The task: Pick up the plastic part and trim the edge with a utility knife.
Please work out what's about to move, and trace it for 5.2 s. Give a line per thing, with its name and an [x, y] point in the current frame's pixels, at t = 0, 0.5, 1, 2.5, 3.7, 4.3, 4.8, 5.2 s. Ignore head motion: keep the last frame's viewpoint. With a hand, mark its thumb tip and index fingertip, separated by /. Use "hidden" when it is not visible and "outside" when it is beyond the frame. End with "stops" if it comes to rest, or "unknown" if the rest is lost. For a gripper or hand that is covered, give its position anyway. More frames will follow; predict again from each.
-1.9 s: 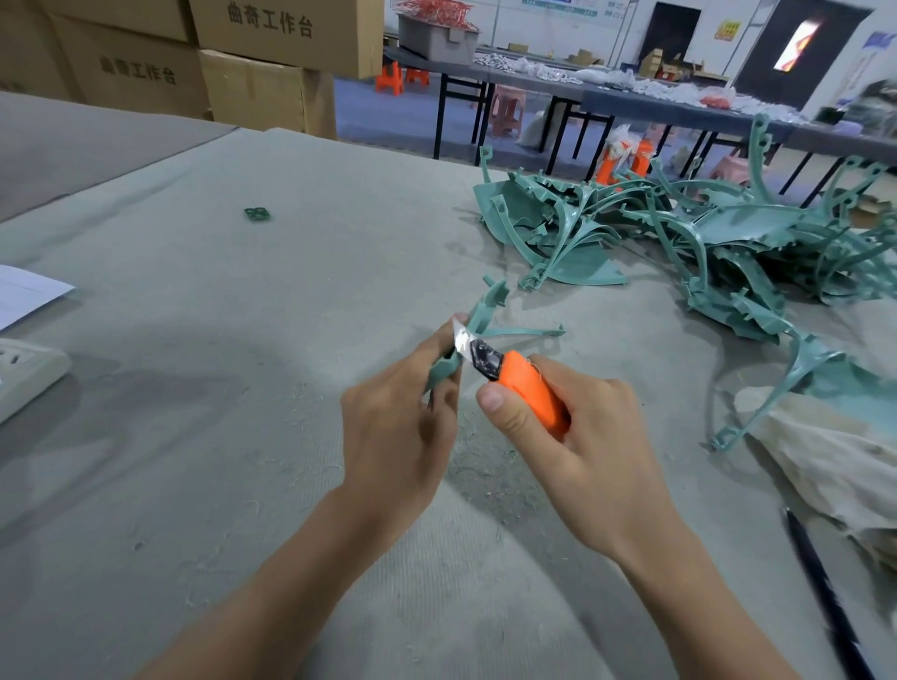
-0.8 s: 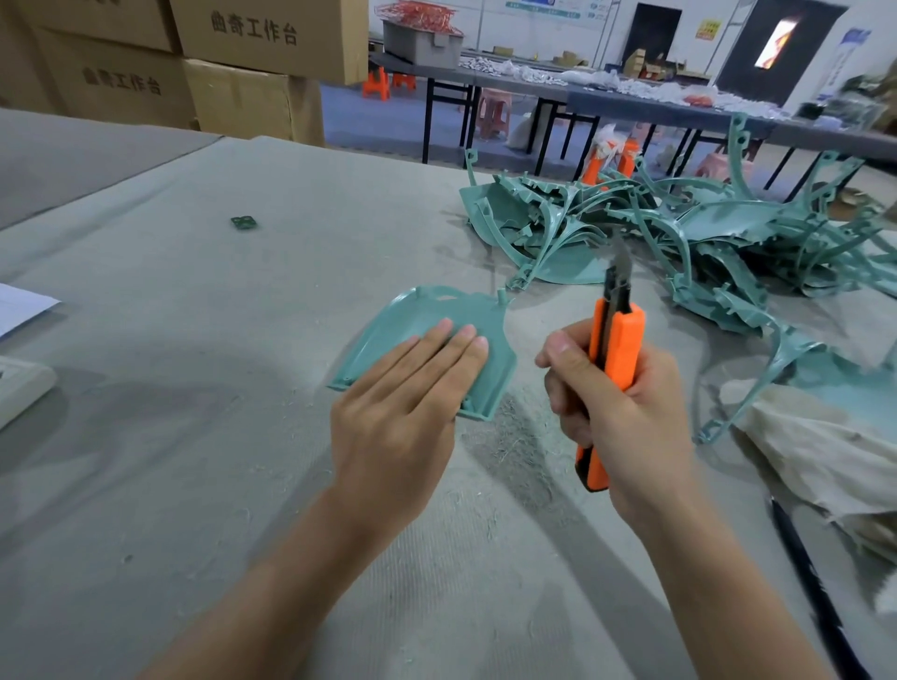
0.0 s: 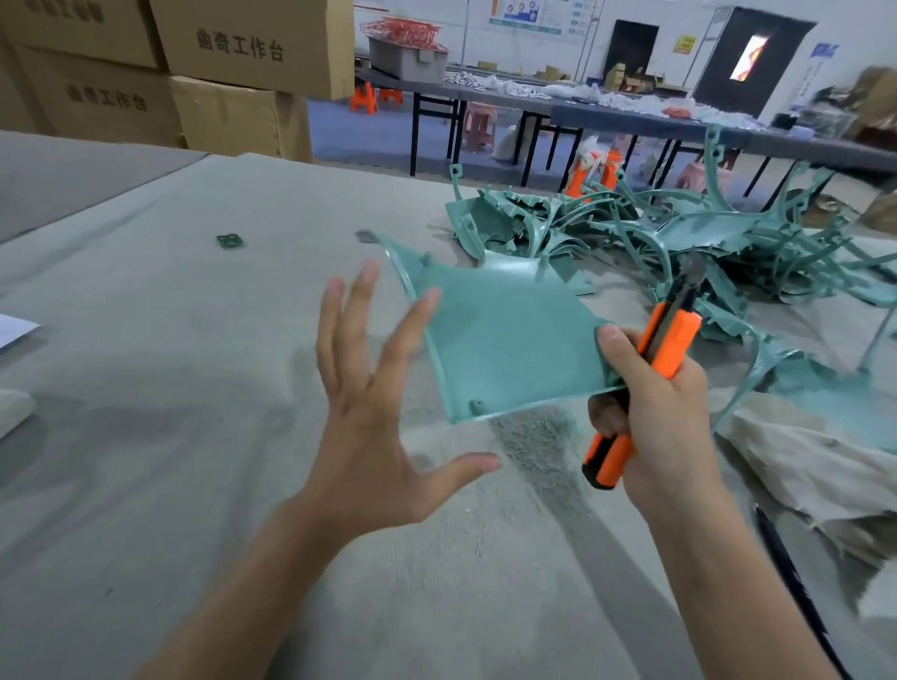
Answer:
teal plastic panel with curved arm: [507, 336] [444, 347] [436, 196] [458, 232] [444, 247] [461, 256] [460, 254] [486, 259]
orange utility knife: [650, 372] [591, 381] [560, 285] [569, 257] [550, 279] [564, 275] [560, 275] [597, 261]
left hand: [503, 425]/[424, 292] [382, 359]/[406, 303] [373, 272]/[410, 162] [390, 263]/[444, 206] [383, 270]/[433, 222] [398, 275]/[453, 232] [391, 275]/[437, 232] [413, 278]/[467, 229]
right hand: [596, 329]/[591, 353] [614, 311]/[534, 341] [538, 267]/[528, 312] [538, 245]/[567, 305] [518, 268]/[560, 320] [536, 261]/[571, 314] [530, 262]/[563, 314] [569, 247]/[604, 304]

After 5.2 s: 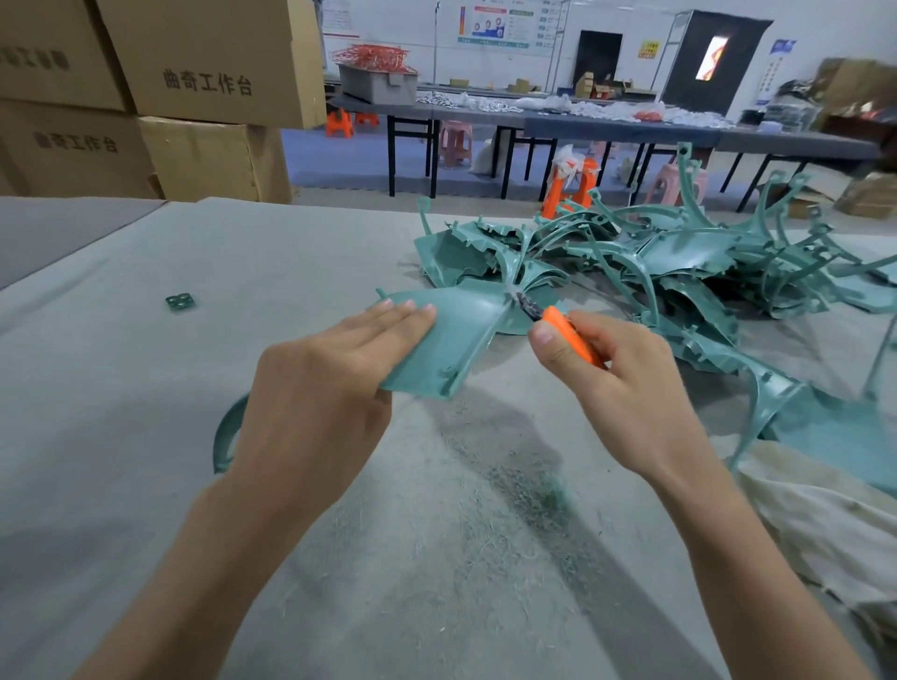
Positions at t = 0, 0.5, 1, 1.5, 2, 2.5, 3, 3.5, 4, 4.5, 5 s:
teal plastic panel with curved arm: [439, 339] [418, 319] [443, 344] [421, 336] [421, 316] [422, 317] [449, 326] [450, 318] [444, 314] [446, 318] [463, 316]
orange utility knife: [566, 335] [507, 354] [592, 338] [530, 389] [579, 325] [533, 342] [574, 326] [598, 310] [578, 331] [579, 320] [610, 322]
left hand: [355, 371]/[415, 307] [330, 361]/[389, 289] [381, 360]/[432, 316] [394, 333]/[425, 304] [361, 337]/[405, 285] [361, 341]/[405, 281] [351, 359]/[423, 291] [359, 339]/[420, 282] [352, 336]/[413, 280] [348, 338]/[416, 279] [363, 368]/[432, 286]
right hand: [532, 322]/[580, 381] [507, 342]/[532, 419] [566, 276]/[535, 288] [460, 398]/[423, 316] [508, 321]/[537, 345] [491, 332]/[538, 385] [536, 310]/[578, 370] [564, 299]/[561, 227] [520, 342]/[531, 255] [554, 302]/[576, 365] [577, 298]/[610, 367]

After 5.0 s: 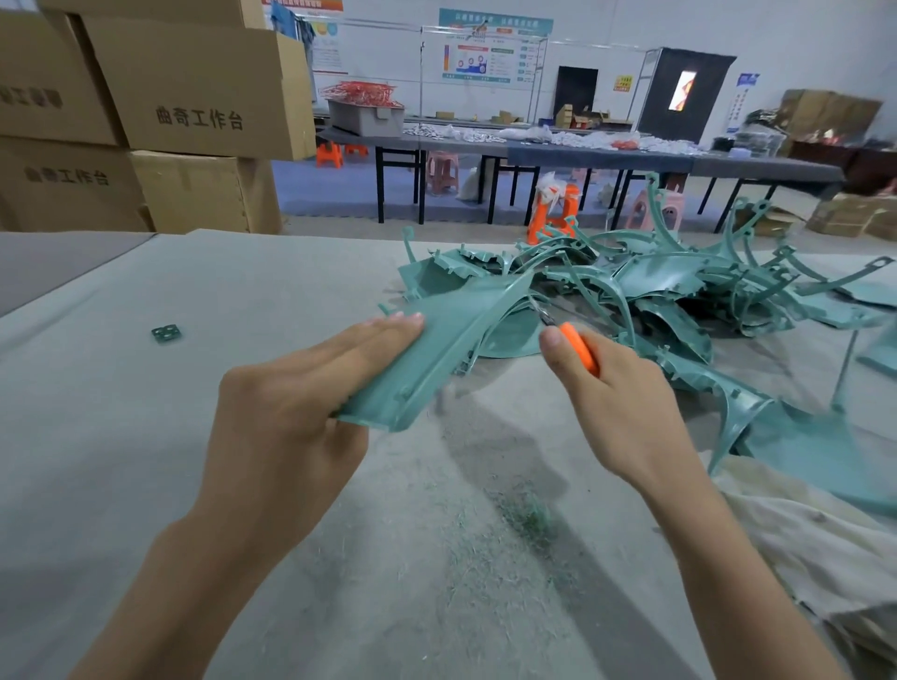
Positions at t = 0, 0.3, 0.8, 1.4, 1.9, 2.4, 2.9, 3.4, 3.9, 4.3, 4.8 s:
teal plastic panel with curved arm: [435, 345] [421, 342] [445, 376] [430, 367] [414, 359] [395, 342] [408, 376] [426, 389] [417, 369] [428, 387] [408, 419]
orange utility knife: [576, 346] [599, 326] [625, 347] [635, 348] [563, 358] [483, 459] [573, 379] [581, 383] [596, 374] [567, 377] [540, 380]
left hand: [340, 397]/[404, 318] [330, 377]/[395, 309] unknown
right hand: [544, 325]/[579, 389] [555, 307]/[533, 304] [554, 328]/[555, 339] [588, 300]/[562, 330] [500, 360]/[488, 349] [428, 452]/[372, 357] [488, 360]/[476, 358] [490, 387]/[492, 379] [554, 310]/[561, 375] [479, 375]/[457, 343] [435, 416]/[445, 400]

